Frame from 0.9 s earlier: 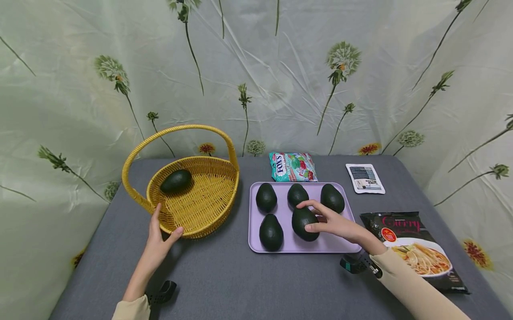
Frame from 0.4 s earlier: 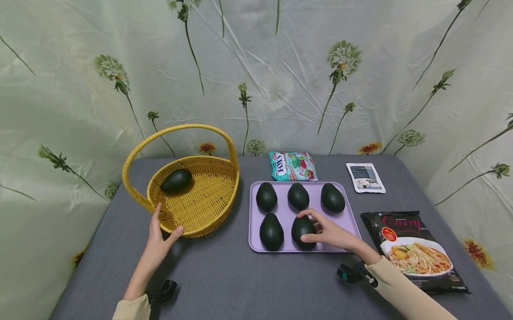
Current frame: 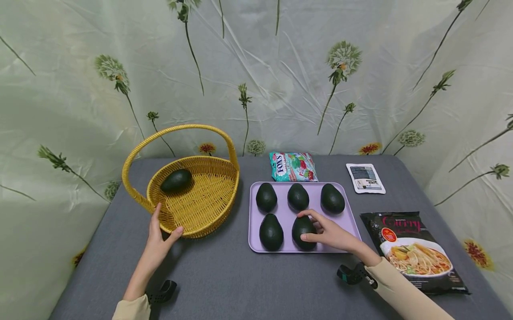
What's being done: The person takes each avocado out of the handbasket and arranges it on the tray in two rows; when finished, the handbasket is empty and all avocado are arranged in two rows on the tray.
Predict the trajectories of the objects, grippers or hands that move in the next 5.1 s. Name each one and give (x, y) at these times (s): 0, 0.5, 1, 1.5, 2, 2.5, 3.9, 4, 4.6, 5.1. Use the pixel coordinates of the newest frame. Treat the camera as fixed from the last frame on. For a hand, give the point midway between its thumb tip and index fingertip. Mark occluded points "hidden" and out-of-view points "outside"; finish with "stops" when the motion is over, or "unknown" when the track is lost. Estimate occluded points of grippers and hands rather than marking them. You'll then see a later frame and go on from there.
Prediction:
dark green avocado: (176, 181) (176, 181) (176, 181) (176, 181) (176, 181) (176, 182) (174, 192) (174, 192) (178, 192) (195, 182)
right hand: (298, 228) (301, 224) (296, 203) (243, 185) (195, 175) (174, 181) (175, 189) (175, 190) (168, 195) (185, 179)

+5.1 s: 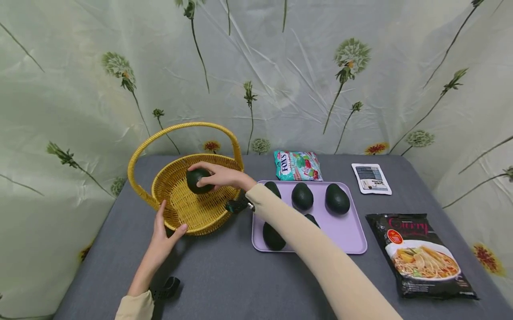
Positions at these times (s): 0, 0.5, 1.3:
dark green avocado: (200, 180) (259, 182) (344, 233)
right hand: (189, 177) (255, 180) (344, 231)

